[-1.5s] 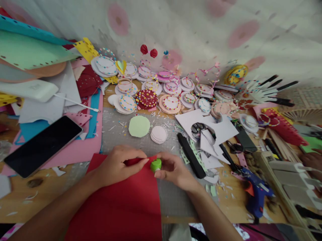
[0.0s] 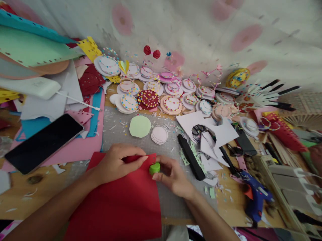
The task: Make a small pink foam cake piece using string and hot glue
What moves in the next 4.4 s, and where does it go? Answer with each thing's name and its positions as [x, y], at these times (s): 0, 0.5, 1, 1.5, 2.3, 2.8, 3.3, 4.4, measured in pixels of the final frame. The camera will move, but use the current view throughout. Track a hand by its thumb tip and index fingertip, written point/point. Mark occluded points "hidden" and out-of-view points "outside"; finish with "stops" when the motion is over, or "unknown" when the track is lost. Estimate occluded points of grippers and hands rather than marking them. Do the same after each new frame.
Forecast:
red craft sheet: [120, 197] [120, 194] [120, 192] [121, 194] [121, 192] [120, 192] [107, 206] [125, 210]
small green craft punch: [154, 169] [155, 168] [156, 169] [156, 172] [155, 172] [155, 169] [175, 150] [167, 170]
left hand: [144, 157]/[145, 160] [141, 153]/[142, 156] [141, 151]/[142, 153] [142, 154]/[144, 156] [140, 149]/[141, 151] [139, 147]/[140, 149] [126, 145]/[126, 148] [144, 151]/[144, 151]
right hand: [150, 177]/[150, 168] [153, 179]/[150, 166] [153, 180]/[152, 168] [150, 178]/[153, 173] [151, 179]/[152, 172] [154, 177]/[152, 166] [179, 147]/[169, 147] [167, 173]/[167, 168]

